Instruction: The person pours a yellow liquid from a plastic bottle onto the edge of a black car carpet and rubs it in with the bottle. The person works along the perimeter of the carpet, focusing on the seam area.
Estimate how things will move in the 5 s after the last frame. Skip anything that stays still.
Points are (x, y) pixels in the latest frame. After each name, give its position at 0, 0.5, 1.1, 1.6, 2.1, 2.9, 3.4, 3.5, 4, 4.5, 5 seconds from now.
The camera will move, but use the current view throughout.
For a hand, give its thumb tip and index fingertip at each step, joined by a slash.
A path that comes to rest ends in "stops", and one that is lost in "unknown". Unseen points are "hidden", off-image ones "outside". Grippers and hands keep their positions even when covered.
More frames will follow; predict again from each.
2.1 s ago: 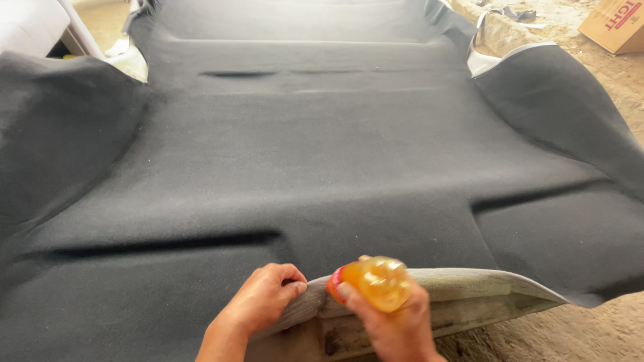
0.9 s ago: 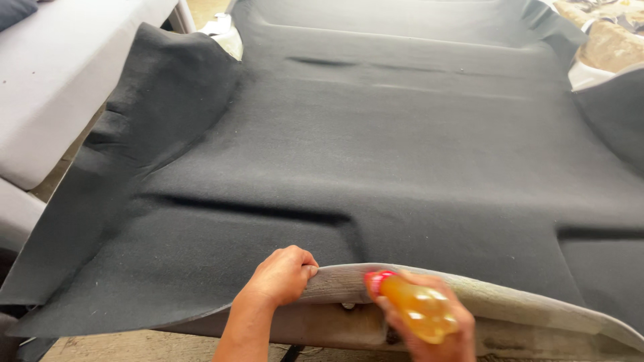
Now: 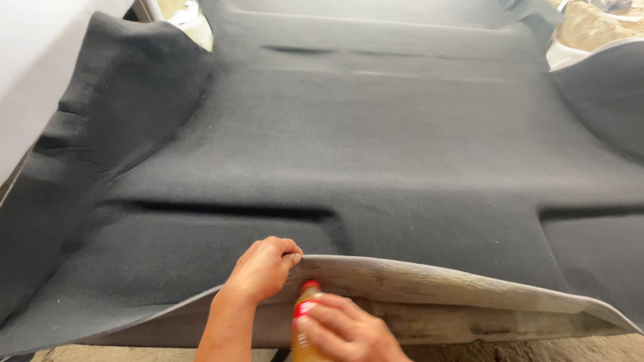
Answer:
plastic bottle of yellow liquid: (308, 328) (306, 331) (365, 283) (355, 281) (356, 295) outside outside outside outside outside outside
black car carpet: (367, 129) (370, 128) (356, 127) (354, 124) (355, 122) (365, 124) stops
right hand: (318, 340)/(305, 320) (312, 341)/(302, 320) (338, 293)/(344, 287) (343, 303)/(348, 283) (349, 315)/(353, 294) outside/(338, 359) outside outside outside outside outside/(429, 357)

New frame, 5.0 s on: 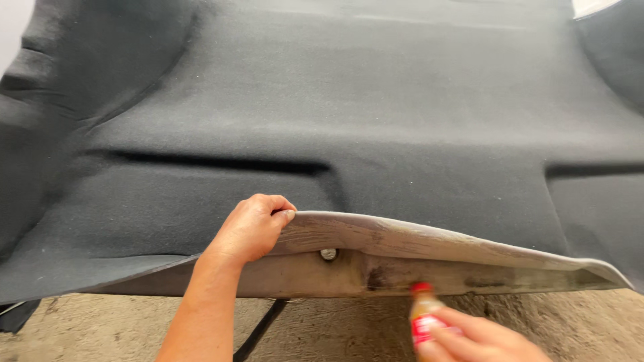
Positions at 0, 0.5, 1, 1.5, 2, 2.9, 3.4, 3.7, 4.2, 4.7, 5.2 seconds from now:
plastic bottle of yellow liquid: (430, 330) (391, 346) (507, 342) (391, 320) (412, 258) (390, 282) (321, 245) (287, 253) (328, 292) (380, 288) (334, 330)
black car carpet: (370, 74) (390, 78) (383, 75) (377, 79) (338, 99) (345, 71) (332, 73) (336, 75) stops
left hand: (291, 212)/(292, 213) (285, 223)/(283, 221) (249, 225)/(249, 223) (255, 221)/(254, 222) (297, 232)/(297, 236) (280, 306)/(277, 284) (261, 229)/(254, 233) (263, 230)/(255, 233) (265, 230)/(264, 233) stops
right hand: (432, 341)/(420, 318) outside/(393, 334) (523, 361)/(507, 340) (400, 323)/(374, 293) (385, 273)/(387, 249) (352, 276)/(369, 274) (302, 244)/(322, 239) (269, 258)/(290, 253) (301, 279)/(312, 271) (338, 272)/(346, 269) (322, 308)/(343, 302)

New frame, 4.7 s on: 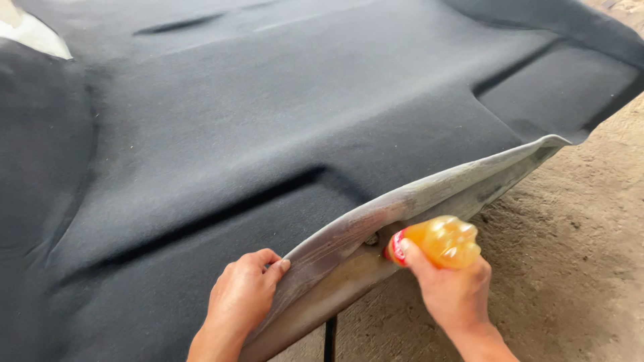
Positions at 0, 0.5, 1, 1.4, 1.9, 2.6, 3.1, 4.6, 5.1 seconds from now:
plastic bottle of yellow liquid: (433, 243) (403, 308) (339, 346) (349, 345) (451, 322) (348, 273) (298, 284) (316, 306) (344, 286)
black car carpet: (280, 84) (278, 88) (278, 92) (285, 96) (295, 86) (280, 89) (283, 80) (269, 85) (263, 78)
left hand: (283, 262)/(279, 267) (283, 263)/(280, 271) (286, 262)/(281, 271) (286, 265)/(279, 273) (283, 262)/(277, 270) (282, 264)/(277, 269) (243, 283)/(241, 283) (250, 284)/(250, 285) (245, 279)/(249, 278)
right hand: (388, 253)/(392, 247) (382, 296)/(395, 280) (358, 322)/(359, 309) (461, 296)/(475, 281) (421, 316)/(436, 304) (329, 282)/(334, 265) (275, 309)/(285, 288) (286, 322)/(292, 303) (310, 300)/(323, 286)

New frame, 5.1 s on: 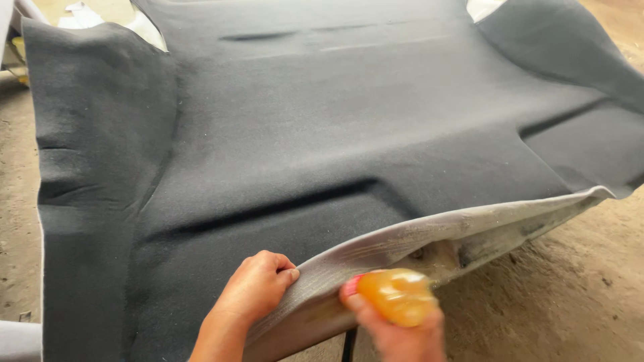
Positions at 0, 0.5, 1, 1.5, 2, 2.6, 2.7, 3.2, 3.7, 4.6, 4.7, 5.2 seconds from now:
plastic bottle of yellow liquid: (390, 296) (407, 309) (455, 254) (459, 251) (432, 249) (426, 230) (379, 244) (417, 228) (375, 255) (372, 269) (392, 267) (411, 288)
black car carpet: (344, 99) (346, 102) (350, 102) (348, 106) (346, 100) (346, 100) (347, 100) (341, 98) (351, 101) (340, 110) stops
left hand: (295, 273)/(295, 273) (289, 273)/(287, 278) (288, 274)/(285, 277) (288, 275)/(286, 279) (291, 273)/(289, 275) (290, 276)/(290, 281) (293, 276)/(292, 279) (291, 275)/(292, 276) (263, 300)/(257, 298) (250, 285)/(253, 285) (250, 283)/(252, 285) (249, 280)/(251, 280)
right hand: (357, 303)/(369, 292) (372, 296)/(389, 281) (423, 251)/(426, 246) (428, 246)/(435, 240) (394, 253)/(400, 248) (396, 231)/(399, 227) (347, 250)/(351, 243) (388, 230)/(392, 223) (341, 260)/(346, 252) (339, 274)/(340, 263) (353, 273)/(354, 264) (374, 286)/(383, 270)

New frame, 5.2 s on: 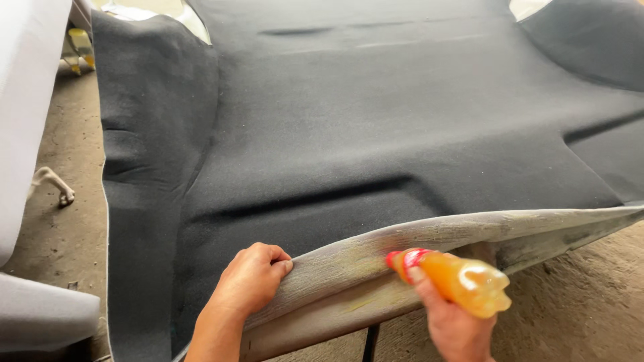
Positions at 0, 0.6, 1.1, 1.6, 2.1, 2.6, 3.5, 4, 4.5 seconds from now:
plastic bottle of yellow liquid: (451, 280) (428, 290) (433, 276) (448, 293) (446, 336) (446, 352) (414, 339) (388, 313) (352, 316)
black car carpet: (380, 97) (378, 99) (381, 98) (388, 102) (382, 101) (380, 102) (394, 94) (397, 99) (406, 92)
left hand: (289, 263)/(289, 264) (286, 266)/(287, 267) (293, 264)/(294, 263) (294, 268)/(294, 268) (291, 268)/(291, 267) (290, 267)/(286, 269) (288, 264)/(283, 270) (291, 267)/(287, 270) (260, 295)/(249, 291)
right hand: (411, 276)/(421, 261) (383, 294)/(386, 283) (399, 281)/(408, 272) (412, 295)/(414, 284) (400, 318)/(415, 308) (438, 327)/(416, 319) (424, 315)/(431, 299) (364, 320)/(368, 306) (337, 321)/(349, 294)

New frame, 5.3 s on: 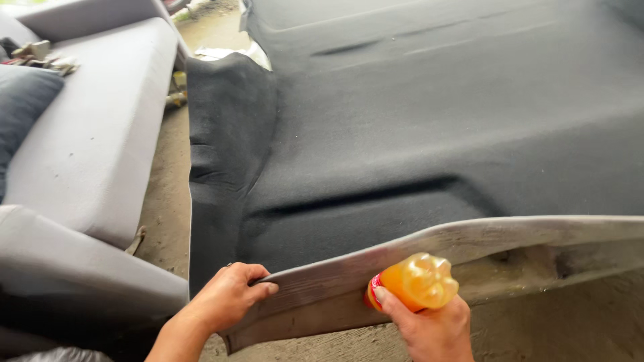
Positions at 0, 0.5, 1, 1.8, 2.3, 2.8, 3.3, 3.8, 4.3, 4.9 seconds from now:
plastic bottle of yellow liquid: (414, 284) (418, 301) (382, 345) outside (434, 350) (434, 326) (410, 312) (390, 304) (401, 294) (365, 263)
black car carpet: (438, 101) (400, 90) (355, 101) (390, 87) (398, 94) (377, 95) (383, 93) (367, 94) (356, 98) (354, 95)
left hand: (277, 287)/(269, 290) (280, 281)/(283, 284) (268, 277)/(269, 285) (281, 283)/(282, 284) (283, 279)/(283, 280) (274, 274)/(277, 275) (277, 274)/(279, 275) (271, 272)/(277, 276) stops
right hand: (377, 291)/(388, 278) (371, 302)/(389, 289) (338, 323)/(357, 317) (356, 321)/(375, 324) (408, 318)/(419, 311) (388, 301)/(402, 294) (380, 292)/(395, 288) (356, 290)/(372, 278) (363, 279)/(374, 272) (334, 255)/(344, 249)

